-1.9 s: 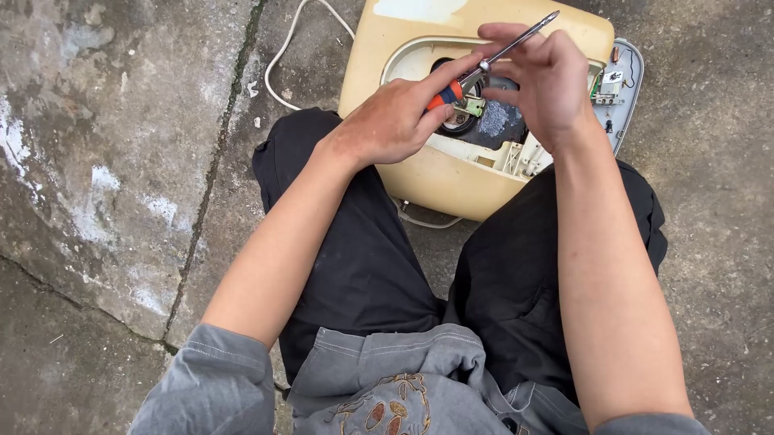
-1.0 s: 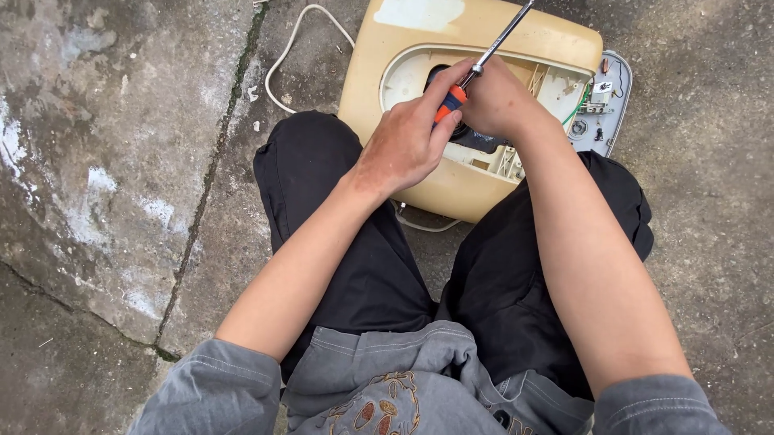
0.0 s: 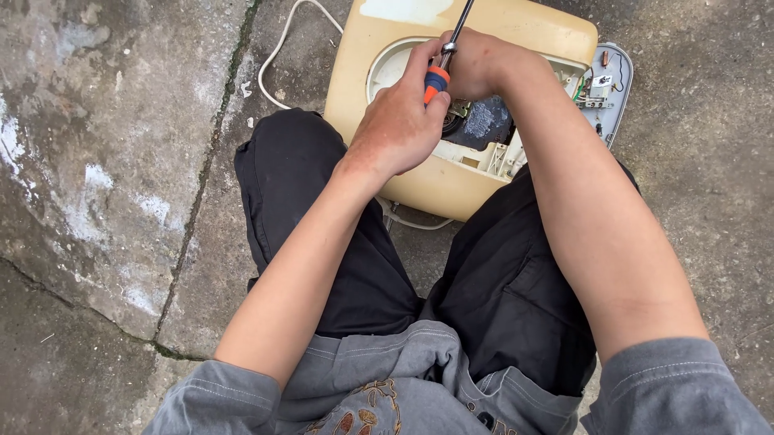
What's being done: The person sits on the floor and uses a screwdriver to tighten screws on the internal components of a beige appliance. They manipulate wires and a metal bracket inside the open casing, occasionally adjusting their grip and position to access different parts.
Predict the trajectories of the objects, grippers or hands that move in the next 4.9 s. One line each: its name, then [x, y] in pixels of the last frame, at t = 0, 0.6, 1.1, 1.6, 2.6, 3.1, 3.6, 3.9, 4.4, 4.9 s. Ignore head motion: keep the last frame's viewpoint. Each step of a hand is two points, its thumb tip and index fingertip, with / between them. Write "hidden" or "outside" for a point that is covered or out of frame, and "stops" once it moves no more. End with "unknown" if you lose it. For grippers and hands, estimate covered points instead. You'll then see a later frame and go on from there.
orange and blue screwdriver: [440, 73] [441, 79] [447, 69] [453, 70] [456, 71] [454, 76] [458, 78] [462, 66] [462, 48] [471, 53]
steel combination wrench: [449, 50] [450, 58] [469, 57] [480, 56] [485, 57] [468, 71] [478, 70] [479, 64] [474, 48] hidden
beige appliance: [460, 99] [460, 99] [460, 99] [460, 99] [460, 99] [460, 99] [460, 99] [462, 74] [452, 66] [473, 59]
left hand: [436, 99]/[442, 39] [433, 111]/[445, 44] [420, 94]/[460, 46] [434, 96]/[466, 41] [435, 97]/[469, 49] [430, 102]/[463, 55] [447, 97]/[478, 51] [440, 75]/[480, 41] [437, 66]/[460, 22] outside/[368, 5]
right hand: [463, 98]/[445, 77] [450, 101]/[442, 73] [457, 93]/[444, 58] [464, 91]/[453, 67] [462, 87]/[458, 63] [537, 40]/outside [486, 64]/[533, 61] [493, 60]/[530, 68] [442, 68]/[494, 33] [443, 76]/[513, 67]

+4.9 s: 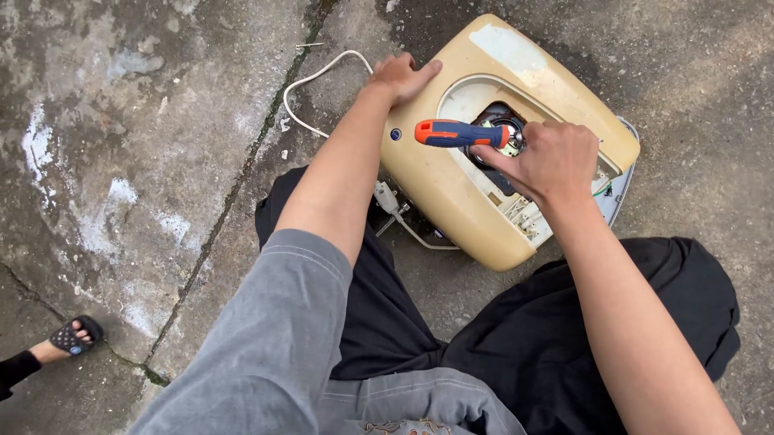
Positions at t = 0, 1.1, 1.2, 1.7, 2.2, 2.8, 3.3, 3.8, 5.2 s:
orange and blue screwdriver: [504, 135] [490, 185] [493, 184] [503, 184] [510, 176] [491, 160] [505, 147] [498, 151] [490, 174]
steel combination wrench: hidden hidden hidden [515, 179] [511, 172] [505, 161] [508, 139] [495, 138] [472, 149]
beige appliance: [502, 139] [493, 176] [494, 174] [500, 178] [504, 168] [500, 177] stops
left hand: [438, 64]/[413, 71] [386, 146]/[363, 150] [424, 162]/[383, 138] [466, 195]/[500, 167] [473, 184]/[513, 157] [487, 180]/[497, 151] [496, 166]/[511, 132] [498, 172]/[502, 142] [500, 190]/[486, 152]
right hand: [476, 148]/[537, 155] [457, 198]/[523, 177] [460, 200]/[525, 179] [467, 197]/[528, 178] [476, 189]/[536, 178] [523, 178]/[522, 152] [510, 164]/[505, 156] [505, 169]/[502, 163] [496, 179]/[481, 170]

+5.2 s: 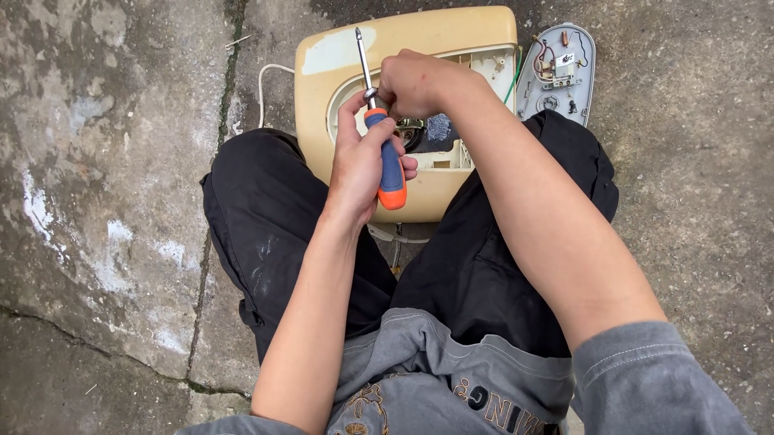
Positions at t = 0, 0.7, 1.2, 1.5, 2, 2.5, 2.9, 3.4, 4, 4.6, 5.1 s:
orange and blue screwdriver: [375, 112] [381, 116] [385, 109] [400, 119] [426, 101] [429, 98] [427, 102] [424, 107] [413, 107] [415, 134] [442, 121]
steel combination wrench: [370, 94] [373, 101] [377, 94] [392, 110] [421, 101] [422, 92] hidden hidden hidden [406, 127] [429, 114]
left hand: [384, 124]/[369, 92] [390, 125]/[377, 99] [397, 120]/[381, 94] [420, 125]/[390, 107] [448, 113]/[419, 96] [438, 114]/[422, 84] [427, 130]/[420, 86] [427, 134]/[417, 91] [399, 142]/[412, 96] [431, 147]/[408, 120] [457, 126]/[456, 132]
right hand: [406, 115]/[390, 112] [405, 115]/[394, 116] [405, 111]/[396, 111] [414, 111]/[393, 104] [376, 16]/[357, 38] outside/[430, 5] outside/[433, 11] outside/[433, 12] outside/[451, 19] [397, 23]/[409, 42] [434, 0]/[447, 26]

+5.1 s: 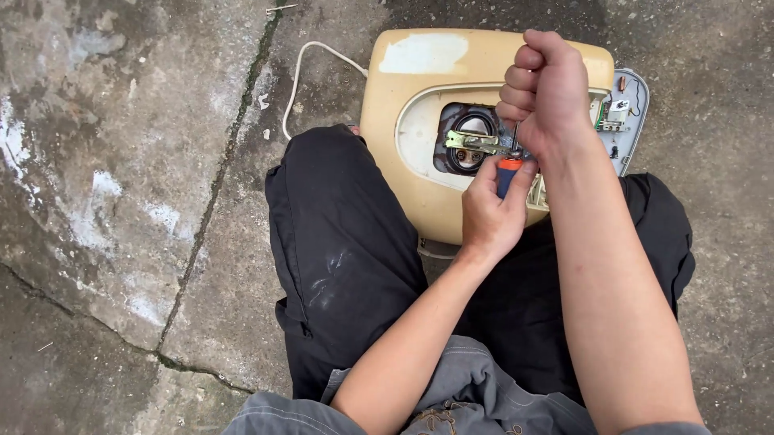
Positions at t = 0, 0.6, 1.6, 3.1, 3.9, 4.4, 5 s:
orange and blue screwdriver: [512, 160] [526, 130] [486, 138] [491, 143] [492, 142] [492, 144] [470, 193]
steel combination wrench: [498, 149] [513, 121] [498, 132] [510, 140] [510, 141] [508, 143] [478, 134]
left hand: [529, 170]/[520, 173] [538, 141]/[525, 136] [480, 174]/[481, 157] [468, 177]/[477, 166] [463, 175]/[474, 163] [469, 178]/[481, 166] [482, 214]/[486, 193]
right hand: [538, 36]/[545, 67] [593, 2]/[600, 35] [545, 51]/[547, 77] [581, 78]/[568, 101] [599, 89]/[576, 107] [595, 83]/[573, 98] [474, 173]/[480, 132]

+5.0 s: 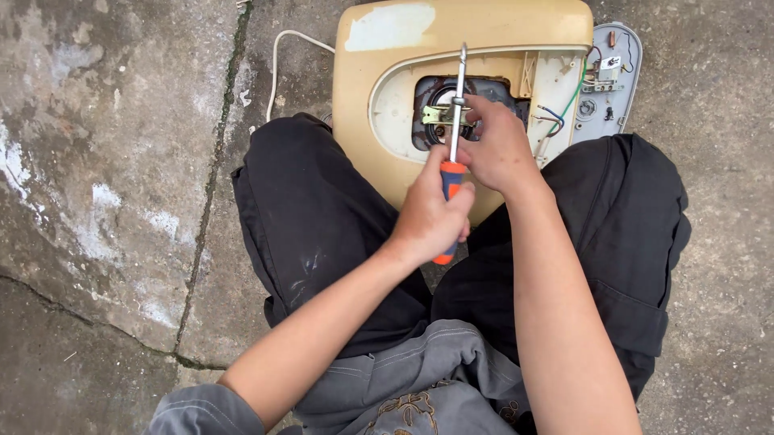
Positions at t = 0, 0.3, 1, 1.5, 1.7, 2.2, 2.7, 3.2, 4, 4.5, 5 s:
orange and blue screwdriver: [452, 166] [477, 204] [502, 228] [505, 232] [488, 229] [490, 230] [498, 232] [477, 220] [455, 250] [468, 265] [459, 258]
steel combination wrench: [461, 104] [493, 94] [607, 90] [509, 90] [511, 91] [506, 92] [500, 92] [548, 84] [528, 195] [553, 225] [513, 254]
left hand: [467, 186]/[471, 164] [493, 224]/[496, 210] [513, 244]/[511, 228] [519, 252]/[514, 232] [505, 248]/[499, 230] [507, 250]/[501, 231] [511, 255]/[507, 236] [489, 241]/[488, 215] [465, 266]/[475, 248] [466, 296]/[474, 250] [465, 280]/[477, 241]
right hand: [461, 145]/[464, 101] [463, 83]/[455, 89] [577, 53]/[567, 69] [501, 108]/[515, 118] [484, 128]/[511, 86] [460, 121]/[507, 108] [488, 103]/[504, 114] [544, 35]/[547, 76] [571, 116]/[549, 124] [530, 177]/[517, 192] [486, 223]/[457, 207]

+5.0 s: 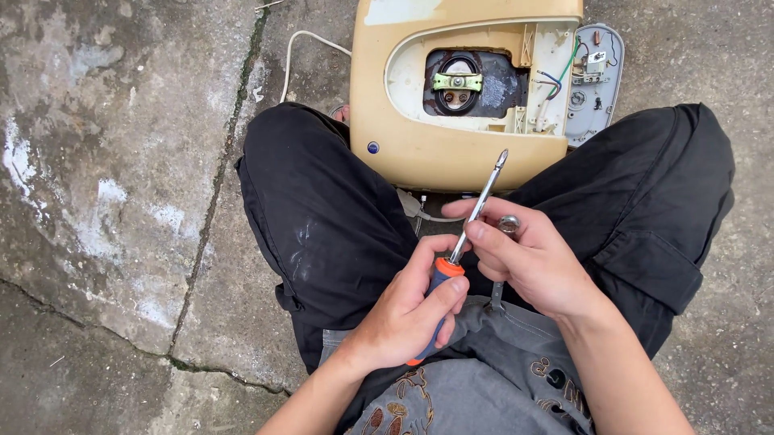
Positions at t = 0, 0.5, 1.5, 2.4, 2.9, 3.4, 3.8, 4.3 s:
orange and blue screwdriver: [451, 262] [392, 192] [344, 152] [362, 141] [423, 146] [440, 97] [438, 69] [441, 68]
steel combination wrench: [502, 260] [557, 53] [454, 72] [451, 77] [460, 57] [465, 58] [455, 55] [462, 58]
left hand: [456, 284]/[468, 247] [399, 217]/[409, 180] [351, 167]/[361, 131] [365, 154]/[377, 122] [426, 163]/[423, 133] [446, 116]/[443, 70] [434, 90]/[438, 60] [429, 95]/[441, 66]
right hand: [477, 229]/[449, 214] outside/[563, 79] [446, 27]/[482, 48] [456, 29]/[492, 59] outside/[453, 55] [455, 34]/[449, 59] [469, 67]/[470, 20] [455, 59]/[488, 39]

